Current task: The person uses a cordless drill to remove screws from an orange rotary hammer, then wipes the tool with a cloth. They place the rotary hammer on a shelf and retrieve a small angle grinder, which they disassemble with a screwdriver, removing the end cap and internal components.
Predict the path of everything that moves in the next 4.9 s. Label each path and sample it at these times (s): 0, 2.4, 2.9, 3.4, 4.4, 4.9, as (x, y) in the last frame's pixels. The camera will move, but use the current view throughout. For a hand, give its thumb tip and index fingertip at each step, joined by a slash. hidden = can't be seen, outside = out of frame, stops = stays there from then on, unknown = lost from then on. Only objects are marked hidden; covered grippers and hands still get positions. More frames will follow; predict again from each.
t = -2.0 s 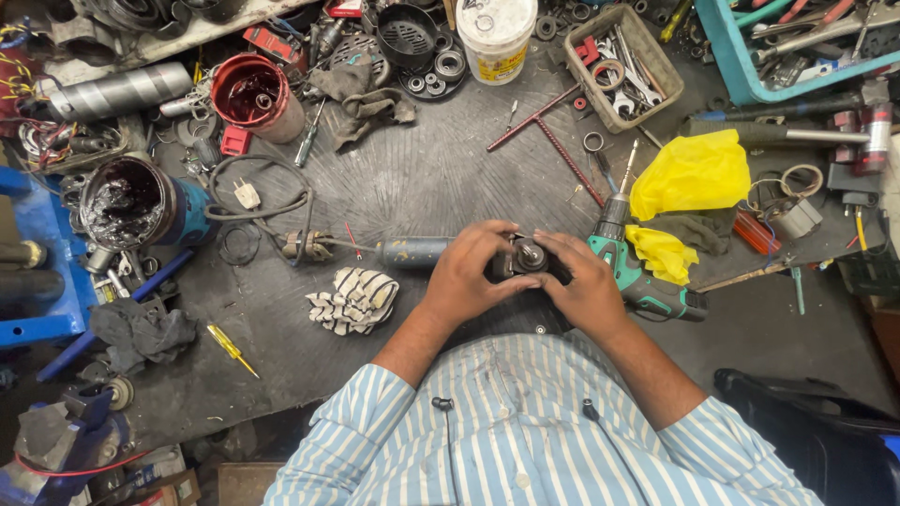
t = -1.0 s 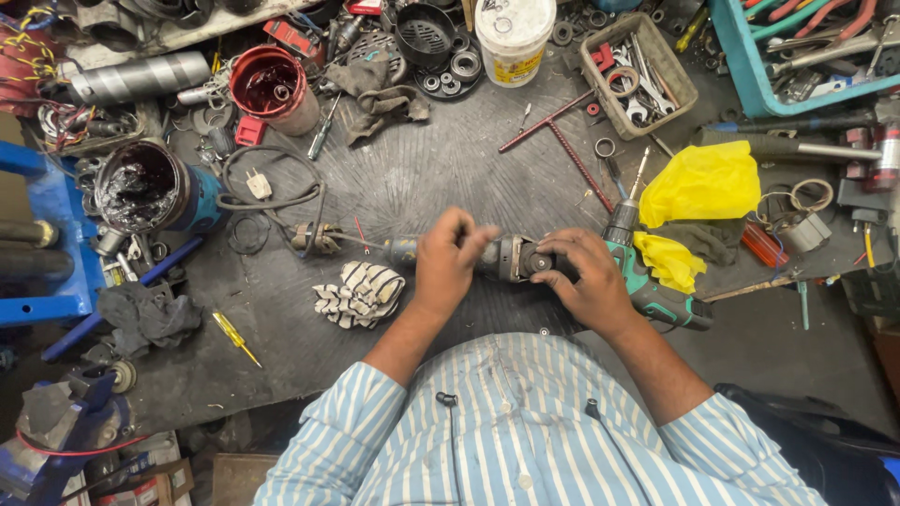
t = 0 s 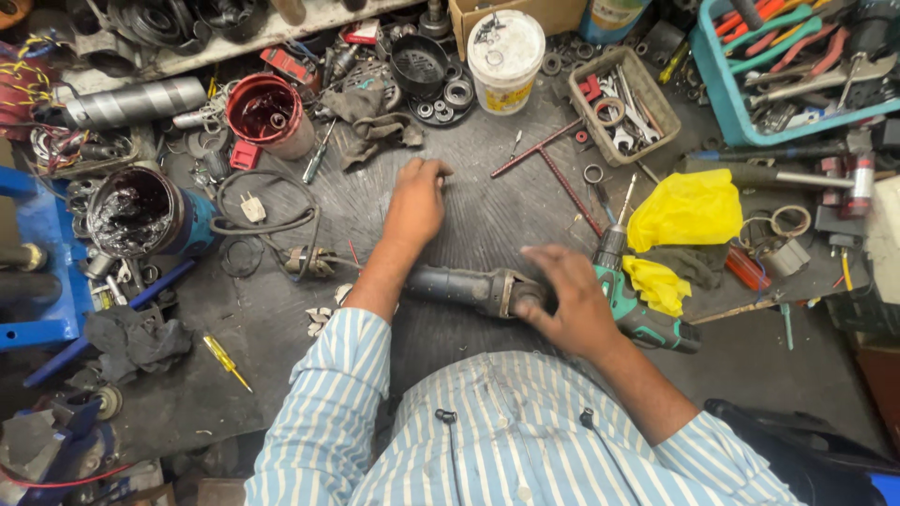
small blue-grey angle grinder: (464, 288) (460, 289) (462, 289) (462, 287) (446, 292) (445, 286)
green-handled screwdriver: hidden hidden hidden outside (565, 224) (565, 247)
left hand: (442, 178)/(451, 168) (465, 315)/(466, 265) (464, 314)/(467, 264) (467, 310)/(467, 263) (519, 252)/(537, 240) (522, 301)/(522, 218)

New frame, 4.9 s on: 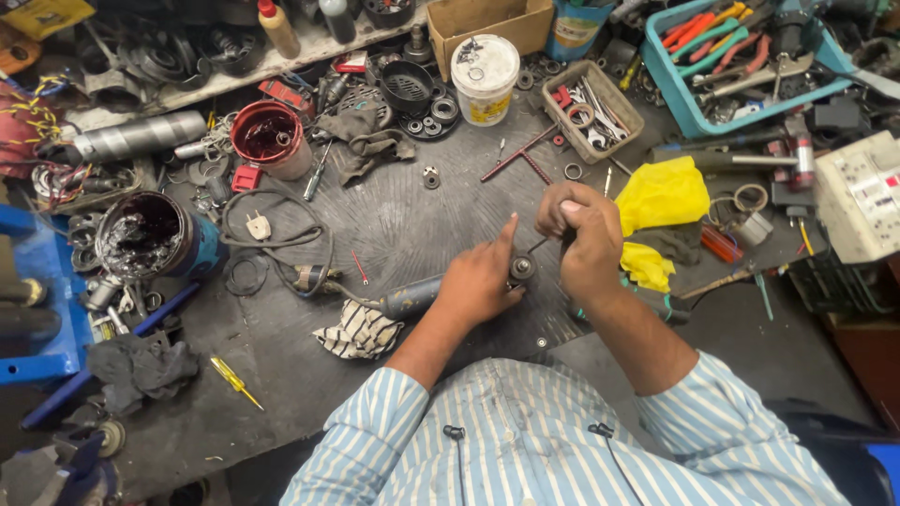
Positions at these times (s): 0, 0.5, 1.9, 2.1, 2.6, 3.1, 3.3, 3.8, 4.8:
green-handled screwdriver: (560, 228) (541, 224) (540, 232) (535, 223) (549, 236) (545, 229) (546, 224) (540, 219) (531, 230)
left hand: (521, 296)/(514, 215) (518, 299)/(510, 220) (510, 297)/(502, 244) (511, 297)/(504, 246) (512, 298)/(509, 236) (515, 298)/(511, 241) (515, 298)/(514, 239) (522, 251)/(525, 243) (526, 252)/(514, 244)
right hand: (570, 204)/(561, 225) (563, 205)/(546, 206) (543, 222)/(536, 235) (544, 229)/(533, 226) (544, 247)/(545, 225) (574, 208)/(549, 219) (566, 185)/(539, 220) (524, 228)/(528, 227) (519, 251)/(522, 225)

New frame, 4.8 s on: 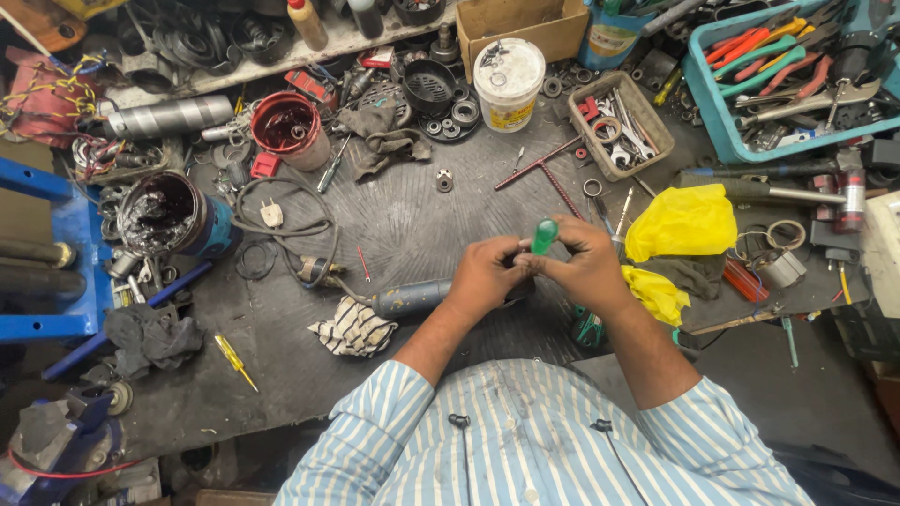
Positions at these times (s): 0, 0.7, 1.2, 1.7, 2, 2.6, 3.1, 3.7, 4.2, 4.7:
green-handled screwdriver: (540, 245) (541, 230) (535, 213) (468, 210) (424, 222) (425, 227) (468, 240) (500, 246) (496, 277) (502, 250)
small metal screw: hidden hidden hidden hidden (529, 268) (454, 181) stops
left hand: (534, 266)/(523, 256) (529, 263)/(526, 245) (533, 260)/(527, 239) (512, 245)/(501, 235) (478, 245)/(468, 236) (478, 251)/(470, 241) (495, 265)/(491, 255) (495, 276)/(503, 260) (498, 290)/(499, 276) (503, 278)/(500, 273)
right hand: (523, 266)/(529, 240) (529, 249)/(530, 235) (539, 240)/(530, 227) (539, 280)/(533, 266) (533, 271)/(528, 263) (446, 178)/(447, 171) (485, 178)/(466, 178) (502, 227)/(487, 228) (497, 279)/(517, 292) (499, 229)/(499, 253)

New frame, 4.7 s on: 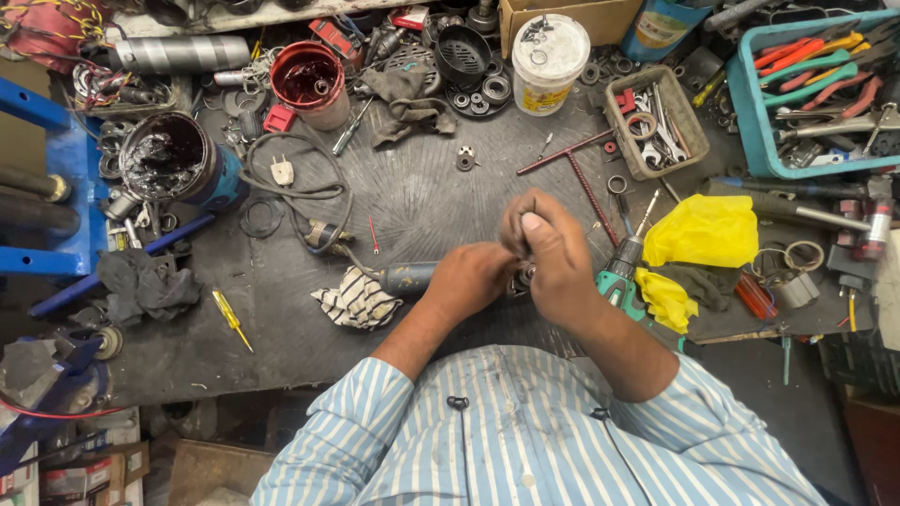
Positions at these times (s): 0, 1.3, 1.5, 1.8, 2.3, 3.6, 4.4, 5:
green-handled screwdriver: (526, 239) (541, 231) (558, 237) (540, 229) (537, 231) (542, 230) (530, 238) (550, 236)
left hand: (514, 266)/(511, 260) (502, 236)/(495, 192) (545, 259)/(567, 212) (550, 251)/(570, 216) (571, 245)/(580, 203) (516, 252)/(520, 240) (523, 259)/(508, 253) (520, 247)/(525, 230)
right hand: (527, 217)/(522, 242) (568, 198)/(530, 242) (617, 201)/(508, 207) (526, 241)/(529, 212) (535, 233)/(531, 218) (526, 252)/(524, 235) (522, 257)/(519, 242) (529, 249)/(522, 234)

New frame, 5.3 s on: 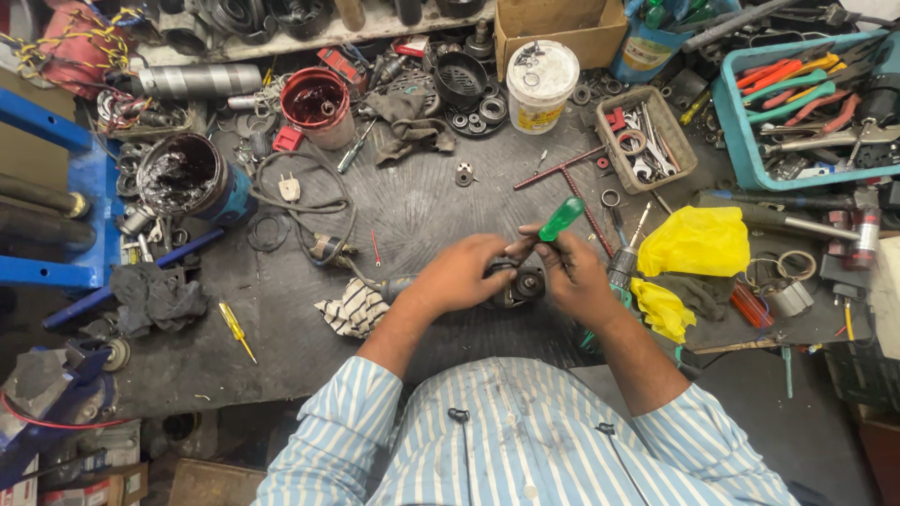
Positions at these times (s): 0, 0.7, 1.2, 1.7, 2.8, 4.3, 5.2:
green-handled screwdriver: (548, 232) (580, 221) (599, 215) (601, 213) (616, 287) (586, 286) (583, 269)
left hand: (510, 273)/(513, 252) (515, 278)/(513, 267) (516, 278)/(512, 267) (506, 232)/(503, 226) (543, 307)/(539, 237) (537, 305)/(534, 261) (530, 290)/(527, 247)
right hand: (537, 246)/(523, 228) (566, 234)/(556, 215) (583, 230)/(574, 209) (584, 226)/(574, 207) (656, 267)/(622, 286) (623, 274)/(617, 294) (609, 255)/(599, 261)

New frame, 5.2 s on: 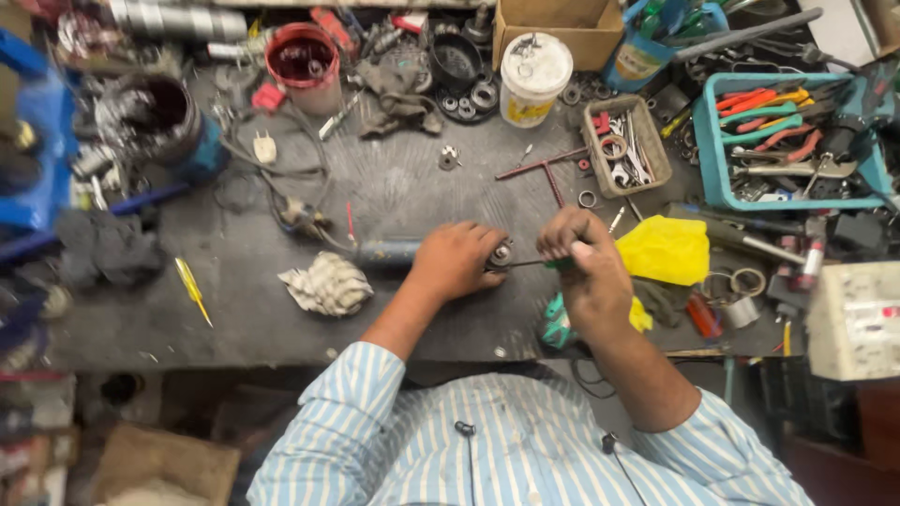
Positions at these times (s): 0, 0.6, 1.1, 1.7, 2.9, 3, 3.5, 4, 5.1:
green-handled screwdriver: (554, 261) (551, 235) (537, 243) (551, 226) (507, 244) (509, 241) (536, 240) (526, 232) (428, 223)
left hand: (500, 280)/(501, 238) (498, 276)/(499, 238) (498, 272)/(494, 238) (496, 269)/(497, 229) (516, 258)/(510, 239) (517, 259)/(515, 236) (522, 254)/(512, 240) (520, 257)/(523, 237) (466, 242)/(460, 233)
right hand: (580, 250)/(569, 255) (597, 209)/(558, 229) (563, 223)/(529, 248) (584, 203)/(544, 217) (504, 265)/(514, 239) (510, 256)/(513, 234) (511, 253)/(520, 234) (517, 243)/(509, 230) (496, 203)/(504, 191)

